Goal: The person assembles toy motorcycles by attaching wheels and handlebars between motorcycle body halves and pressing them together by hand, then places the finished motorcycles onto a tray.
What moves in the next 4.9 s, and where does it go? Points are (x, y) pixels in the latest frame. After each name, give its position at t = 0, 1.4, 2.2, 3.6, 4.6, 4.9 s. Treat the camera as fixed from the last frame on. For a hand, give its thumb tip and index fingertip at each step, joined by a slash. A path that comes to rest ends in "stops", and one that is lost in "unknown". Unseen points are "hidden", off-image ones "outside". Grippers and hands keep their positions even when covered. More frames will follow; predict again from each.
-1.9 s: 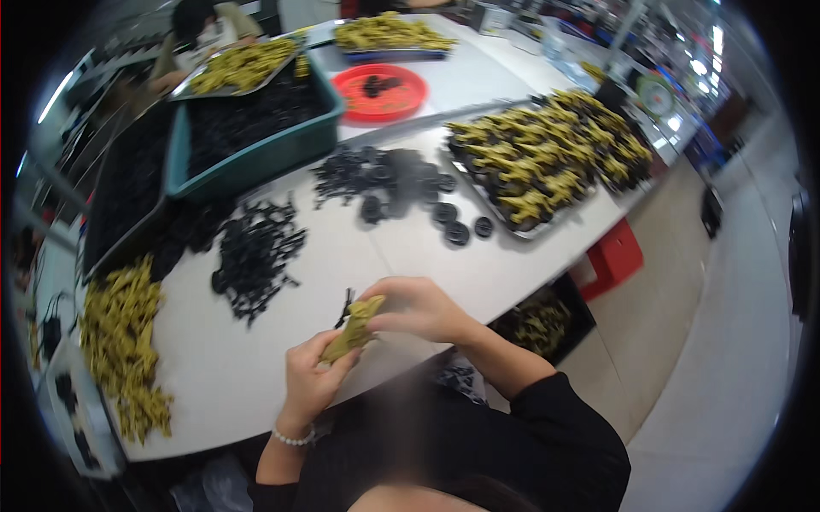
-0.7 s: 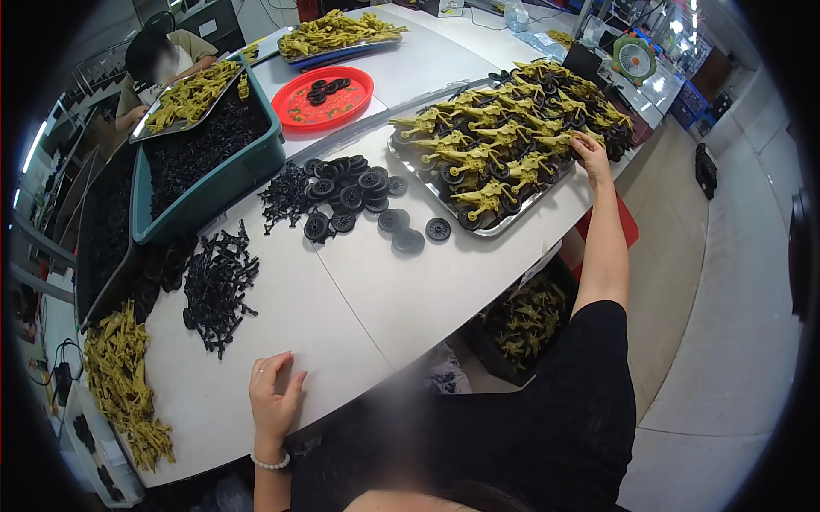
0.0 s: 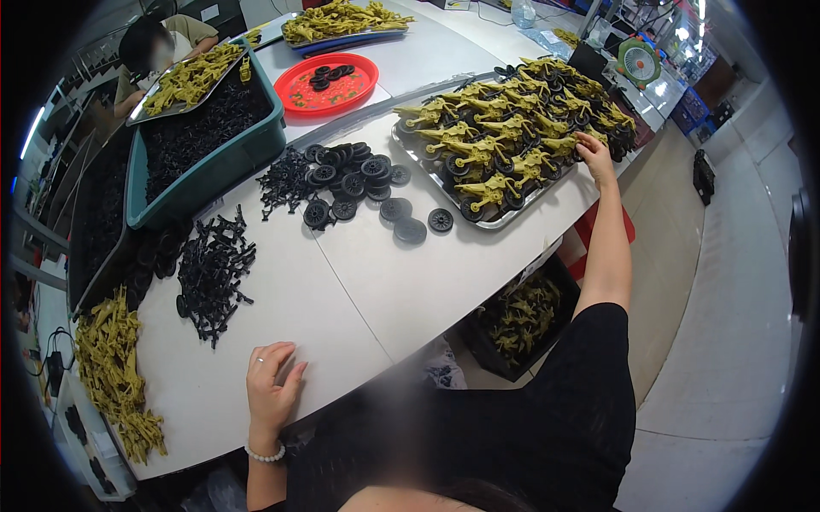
yellow motorcycle body half: hidden hidden (242, 352) (265, 378) (305, 354) (291, 351)
yellow motorcycle body half: hidden hidden hidden (287, 344) (316, 300) (316, 300)
left hand: (302, 365)/(292, 350) (128, 356)/(114, 352) (111, 321)/(111, 315) (237, 346)/(240, 340) (294, 337)/(303, 329) (319, 378)/(291, 342)
right hand: (576, 145)/(575, 131) (260, 420)/(239, 403) (311, 363)/(292, 353) (286, 340)/(284, 343) (310, 236)/(306, 226) (272, 236)/(271, 224)

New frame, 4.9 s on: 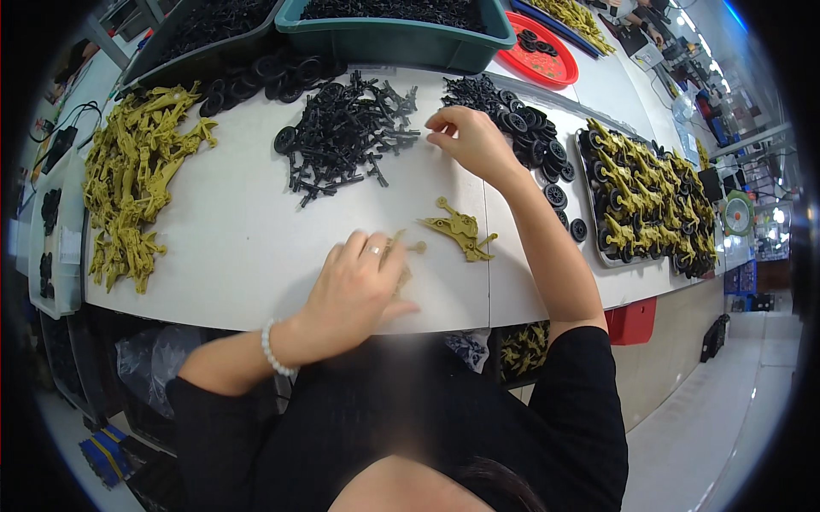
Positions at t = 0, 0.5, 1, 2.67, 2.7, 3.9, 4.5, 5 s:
yellow motorcycle body half: (397, 262) (406, 279) (402, 288) (410, 291) (409, 290) (403, 276) (404, 270) (412, 274)
black toy handlebar: hidden (418, 122) (458, 261) (421, 269) (420, 268) (413, 248) (407, 242) (410, 242)
small black toy kickstand: hidden hidden hidden hidden hidden hidden (480, 163) (430, 289)
black toy wheel: (494, 150) (494, 150) (494, 150) (494, 150) (494, 150) (510, 190) (505, 199) (505, 199)
left hand: (408, 304)/(408, 253) (393, 305)/(390, 264) (391, 311)/(394, 271) (398, 310)/(403, 278) (398, 310)/(404, 278) (391, 303)/(393, 263) (393, 294)/(389, 260) (402, 294)/(398, 263)
right hand: (431, 138)/(433, 127) (422, 130)/(429, 125) (475, 272)/(479, 266) (441, 270)/(438, 261) (441, 272)/(440, 262) (506, 198)/(511, 173) (480, 181)/(480, 168) (438, 296)/(439, 286)

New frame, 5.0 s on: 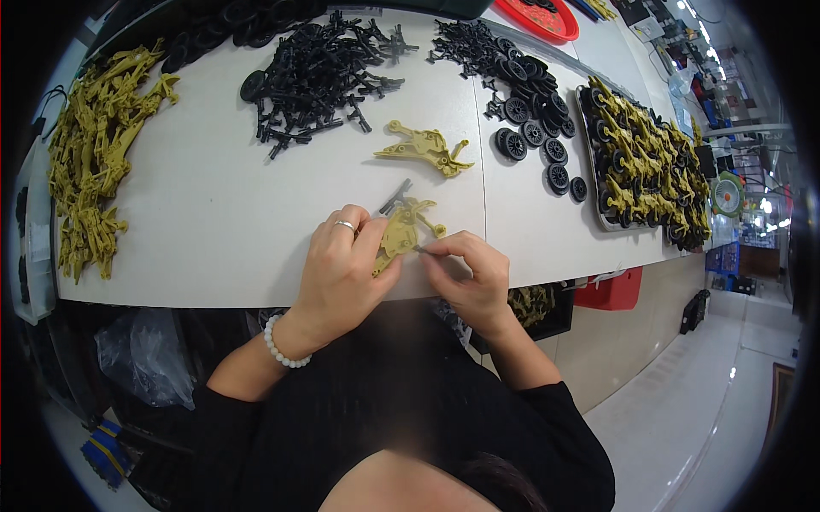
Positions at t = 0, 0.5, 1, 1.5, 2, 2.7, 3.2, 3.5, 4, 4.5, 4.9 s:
yellow motorcycle body half: (425, 148) (425, 148) (425, 148) (425, 148) (425, 148) (425, 148) (425, 148) (427, 128) (411, 214) (409, 222) (408, 223)
black toy handlebar: (396, 196) (393, 196) (409, 192) (421, 194) stops
black toy wheel: (512, 145) (512, 145) (512, 145) (509, 148) (514, 150) (445, 243) stops
black toy wheel: (254, 86) (254, 86) (254, 86) (254, 86) (250, 85) (367, 249) (360, 246) (365, 248) (372, 256) hidden hidden
left hand: (388, 256)/(383, 220) (395, 255)/(387, 223) (388, 252)/(386, 214) (282, 172)/(264, 129) (250, 102)/(244, 77) (367, 270)/(364, 230) (363, 273)/(355, 229) (354, 239)/(343, 184) (383, 248)/(389, 202) (388, 251)/(389, 209) (385, 251)/(386, 211)
right hand: (429, 257)/(431, 246) (431, 259)/(426, 248) (449, 239)/(457, 218) (507, 162)/(514, 137) (498, 167)/(514, 129) (433, 270)/(439, 224) (460, 205)/(464, 166) (466, 155)/(457, 133) (443, 215)/(435, 197) (439, 225)/(437, 198) (420, 224)/(442, 204)

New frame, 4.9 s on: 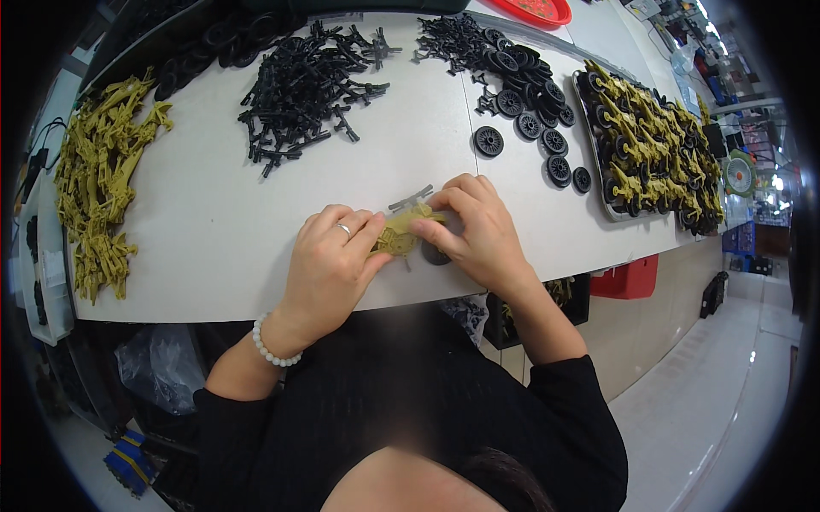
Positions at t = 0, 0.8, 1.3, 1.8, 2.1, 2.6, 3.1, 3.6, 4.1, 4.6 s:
yellow motorcycle body half: (400, 238) (394, 249) (390, 246) (374, 210) (371, 209) (412, 228) (633, 178) (690, 182) (652, 105) hidden
yellow motorcycle body half: (401, 229) (394, 257) (390, 254) (384, 220) (381, 220) (416, 237) (636, 186) (689, 185) (651, 109) hidden
black toy handlebar: (410, 200) (426, 226) (407, 224) (340, 191) (335, 195) (388, 231) hidden hidden hidden hidden
black toy wheel: (436, 250) (451, 237) (452, 238) (435, 202) (436, 211) (464, 227) hidden hidden hidden hidden
left hand: (383, 257)/(380, 219) (387, 270)/(381, 242) (394, 264)/(392, 243) (367, 241)/(374, 215) (370, 245)/(376, 217) (395, 253)/(397, 235) (366, 250)/(352, 189) (357, 257)/(354, 223) (361, 258)/(358, 227) (363, 256)/(360, 228)
right hand: (416, 228)/(437, 206) (418, 250)/(419, 224) (413, 248)/(408, 225) (393, 255)/(397, 217) (392, 255)/(397, 214) (410, 258)/(411, 208) (661, 192)/(657, 182) (702, 187)/(699, 185) (663, 100)/(660, 105) (663, 97)/(664, 97)

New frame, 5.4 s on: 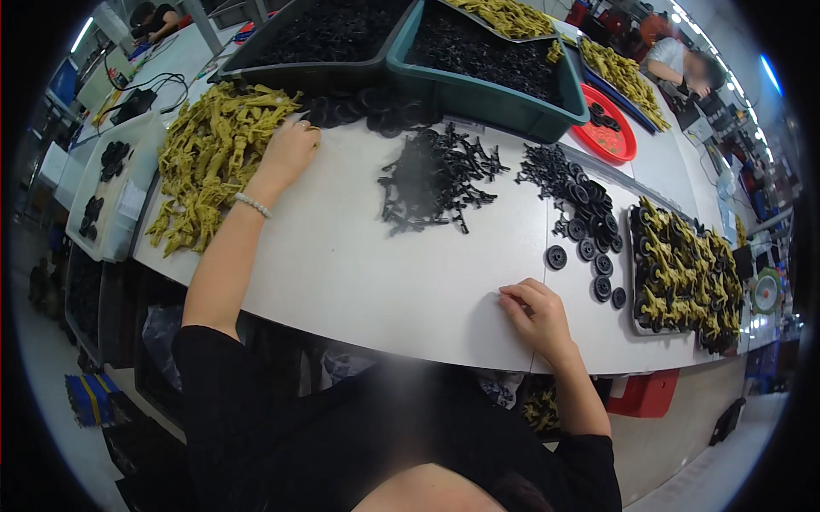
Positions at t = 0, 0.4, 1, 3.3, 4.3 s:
black toy wheel: (555, 257) (555, 257) (555, 257) (531, 309) (531, 311)
yellow motorcycle body half: hidden (368, 221) (477, 323) (489, 312) (489, 308)
yellow motorcycle body half: hidden (360, 226) (447, 303) (392, 287) (392, 287)
left hand: (313, 145)/(316, 132) (381, 205)/(379, 193) (472, 283)/(467, 274) unknown
right hand: (507, 301)/(506, 293) (482, 294)/(483, 273) (496, 316)/(502, 311) (524, 325)/(536, 300) (515, 326)/(531, 301)

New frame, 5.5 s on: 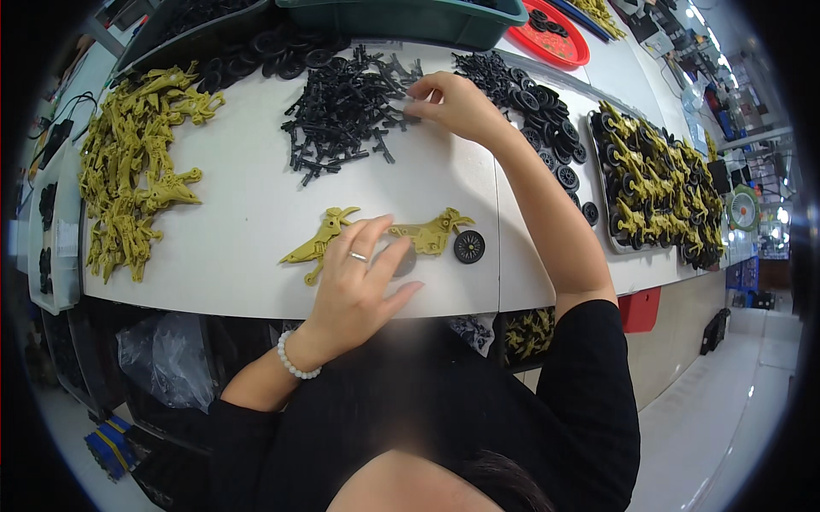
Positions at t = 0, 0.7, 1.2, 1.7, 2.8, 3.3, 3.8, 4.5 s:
black toy wheel: (469, 247) (469, 247) (469, 247) (469, 247) (469, 247) (469, 247) (475, 244) (501, 247)
yellow motorcycle body half: (429, 236) (436, 244) hidden hidden hidden (436, 249) (434, 238) (409, 223)
black toy handlebar: (407, 105) (472, 193) (444, 216) (439, 221) (440, 227) (441, 225) (434, 209) (418, 197)
left hand: (410, 283)/(404, 243) (416, 285)/(424, 256) unknown
right hand: (412, 112)/(414, 100) (494, 195)/(480, 186) (454, 221)/(453, 213) (451, 222)/(448, 217) (453, 231)/(456, 223) (454, 228)/(453, 217) (500, 150)/(504, 141) (539, 244)/(552, 229)

